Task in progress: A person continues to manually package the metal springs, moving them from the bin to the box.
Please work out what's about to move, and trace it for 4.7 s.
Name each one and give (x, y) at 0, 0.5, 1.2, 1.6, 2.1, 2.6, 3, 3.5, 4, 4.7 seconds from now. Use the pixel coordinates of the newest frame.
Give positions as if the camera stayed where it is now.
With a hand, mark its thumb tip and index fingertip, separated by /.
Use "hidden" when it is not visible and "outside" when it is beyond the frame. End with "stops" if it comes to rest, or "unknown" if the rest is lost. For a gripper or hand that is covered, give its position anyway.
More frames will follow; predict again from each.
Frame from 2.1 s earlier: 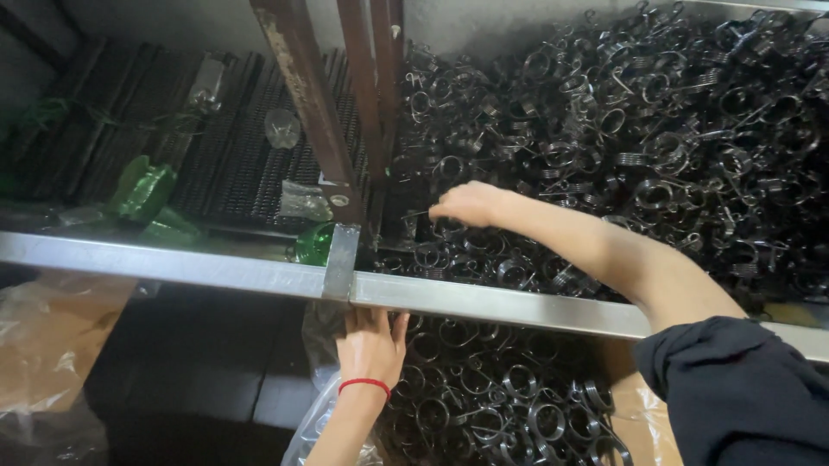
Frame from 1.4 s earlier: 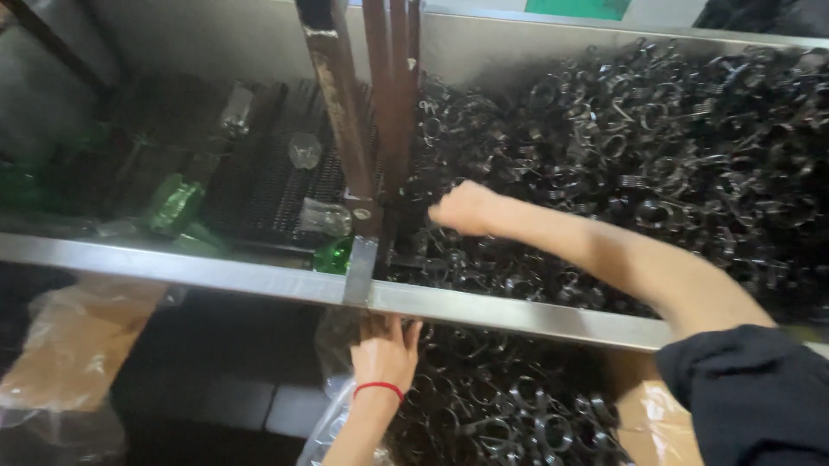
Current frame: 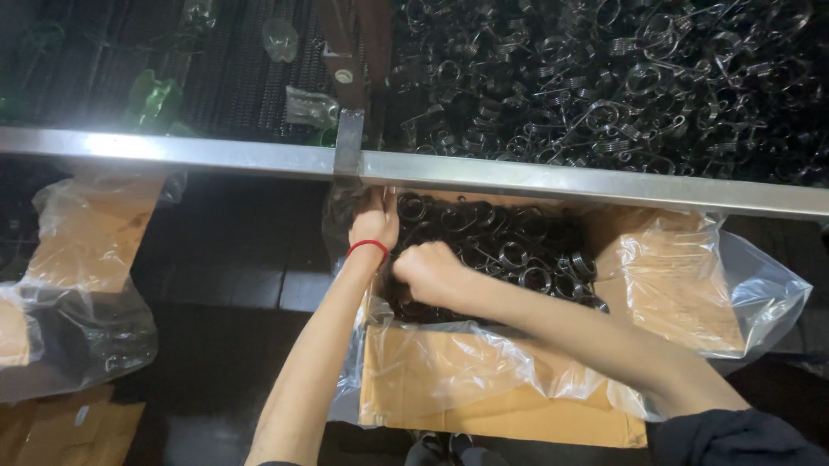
tangled bunch of black metal springs: hidden hidden (455, 130) outside (653, 46) (609, 93) (548, 248) (548, 287) (532, 311) (512, 283)
left hand: (393, 188)/(383, 183) (395, 197)/(385, 198) (392, 212)/(380, 209) (396, 210)/(382, 206) (399, 209)/(386, 202) (531, 222)/(483, 171) (469, 259)/(466, 245) (460, 283)/(451, 278) (447, 289)/(446, 279) (494, 295)/(489, 301)
right hand: (407, 288)/(407, 282) (414, 261)/(406, 258) (462, 137)/(449, 129) outside (640, 60)/(625, 61) (629, 88)/(631, 68) (571, 233)/(568, 229) (544, 300)/(541, 286) (530, 328)/(526, 307) (531, 293)/(529, 272)

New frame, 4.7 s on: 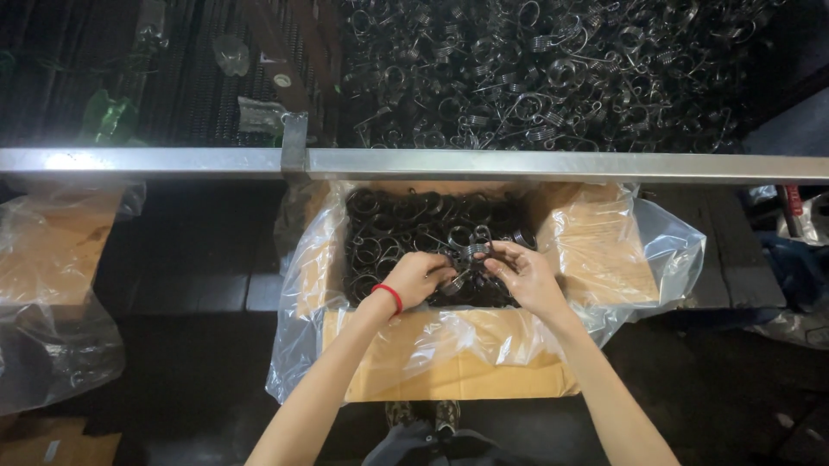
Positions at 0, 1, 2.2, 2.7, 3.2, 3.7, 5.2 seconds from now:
black metal torsion spring: hidden hidden (425, 140) (418, 59) (513, 274) (515, 272) hidden
left hand: (455, 273)/(451, 279) (441, 275)/(438, 265) (358, 220)/(347, 206) (360, 224)/(347, 214) (363, 227)/(348, 209) (358, 224)/(349, 205) (348, 227)/(345, 212)
right hand: (485, 264)/(482, 245) (484, 295)/(495, 288) (430, 154)/(431, 144) (433, 56)/(454, 55) (503, 285)/(518, 299) (506, 283)/(523, 299) (404, 79)/(411, 73)

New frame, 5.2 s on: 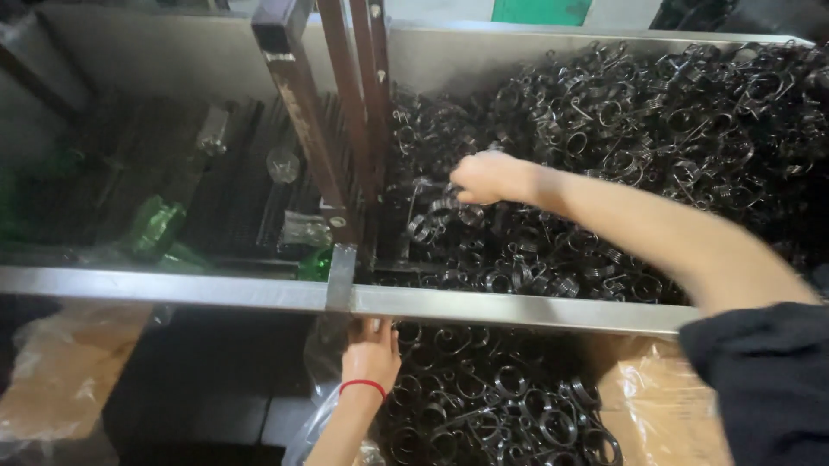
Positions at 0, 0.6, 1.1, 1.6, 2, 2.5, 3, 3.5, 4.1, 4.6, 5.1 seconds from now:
tangled bunch of black metal springs: (449, 205) (550, 235) (551, 218) (669, 93) (584, 220) (554, 335) (489, 321) (482, 315) hidden hidden hidden
tangled pair of black metal springs: hidden hidden hidden hidden hidden hidden hidden hidden (514, 221) (512, 152) (506, 162)
left hand: (394, 335)/(390, 316) (397, 336)/(395, 315) (401, 333)/(396, 311) (400, 334)/(396, 312) (404, 333)/(399, 311) (504, 383)/(456, 324) (448, 322)/(440, 316) (434, 319)/(430, 301) (418, 315)/(403, 316) (415, 321)/(406, 319) (417, 323)/(406, 321)
right hand: (463, 194)/(470, 187) (587, 228)/(579, 218) (582, 186)/(589, 190) (686, 84)/(676, 86) (610, 213)/(591, 220) (584, 318)/(552, 326) (522, 333)/(526, 330) (518, 340)/(522, 335) (510, 234)/(516, 224) (533, 118)/(513, 116) (523, 139)/(513, 150)

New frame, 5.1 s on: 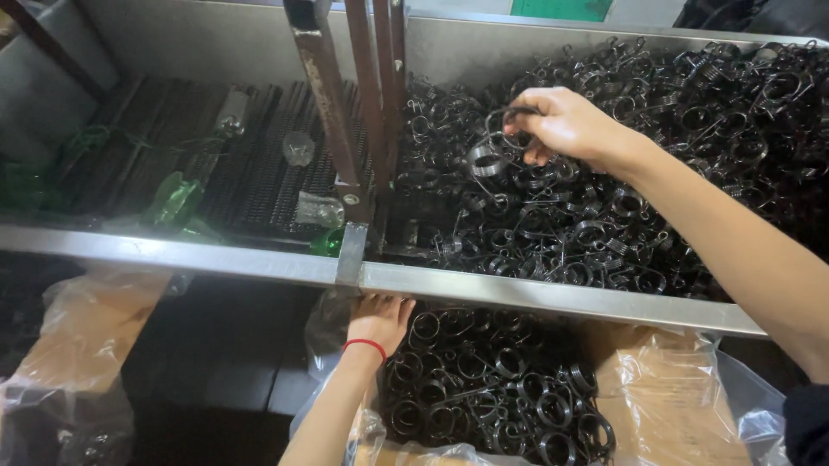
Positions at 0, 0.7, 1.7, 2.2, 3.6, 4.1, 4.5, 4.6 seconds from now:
tangled pair of black metal springs: (500, 142) (475, 345) (496, 366) (491, 343) hidden hidden hidden hidden
left hand: (412, 304)/(402, 302) (447, 356)/(446, 351) (474, 376)/(464, 365) (446, 332)/(467, 343) (428, 305)/(425, 291) (434, 310)/(434, 291) stops
right hand: (517, 120)/(507, 132) (501, 323)/(484, 338) (506, 352)/(538, 375) (514, 354)/(508, 344) unknown

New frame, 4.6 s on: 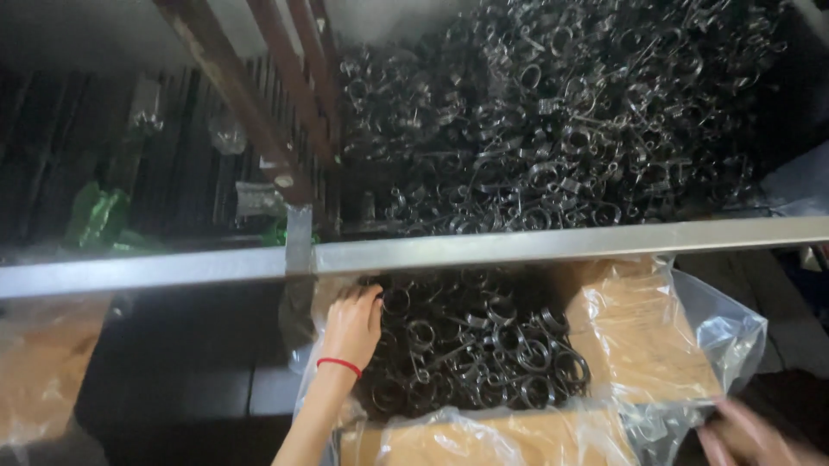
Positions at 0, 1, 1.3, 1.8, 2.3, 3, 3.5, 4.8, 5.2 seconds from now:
black metal torsion spring: hidden (395, 159) (458, 243) (441, 328) (444, 315) (460, 305) (461, 340) (453, 356) (453, 356)
black metal torsion spring: hidden hidden hidden hidden hidden hidden hidden (459, 187) (555, 87)
left hand: (377, 302)/(380, 291) (364, 303)/(368, 302) (371, 291)/(369, 292) (372, 290)/(373, 289) (394, 300)/(390, 291) (396, 322)/(404, 311) (382, 297)/(379, 288) (374, 306)/(363, 297) (377, 307)/(368, 287)

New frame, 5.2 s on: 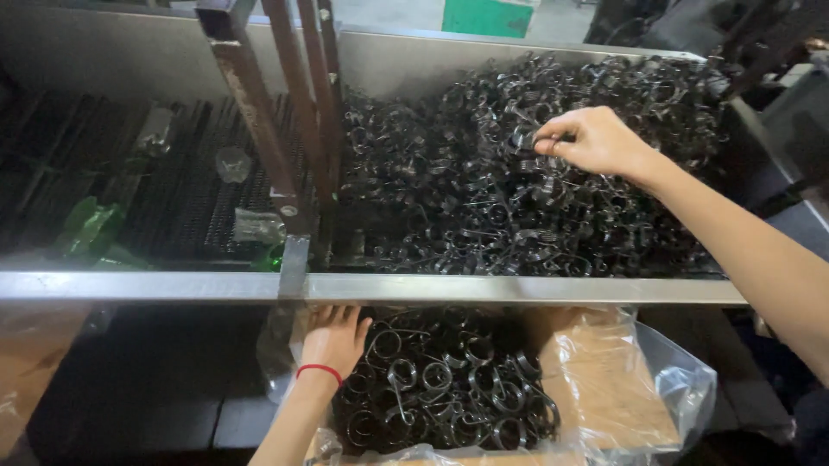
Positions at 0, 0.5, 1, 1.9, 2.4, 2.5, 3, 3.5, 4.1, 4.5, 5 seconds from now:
black metal torsion spring: (534, 138) (612, 46) (547, 53) hidden hidden hidden hidden hidden hidden hidden hidden
black metal torsion spring: hidden hidden hidden hidden hidden hidden (401, 241) (435, 161) (466, 350) (467, 387) (440, 366)
left hand: (366, 322)/(359, 303) (365, 318)/(356, 299) (362, 322)/(359, 307) (359, 319)/(358, 312) (359, 319)/(356, 316) (358, 320)/(356, 318) (353, 320)/(351, 322) (362, 321)/(360, 320) (369, 315)/(366, 313) stops
right hand: (536, 147)/(533, 143) (606, 66)/(606, 80) (547, 25)/(533, 45) (450, 200)/(459, 201) (397, 208)/(397, 212) (396, 230)/(389, 232) (418, 253)/(403, 247) (468, 170)/(460, 166) (490, 379)/(485, 376) (489, 406)/(480, 404) (449, 355)/(435, 351)

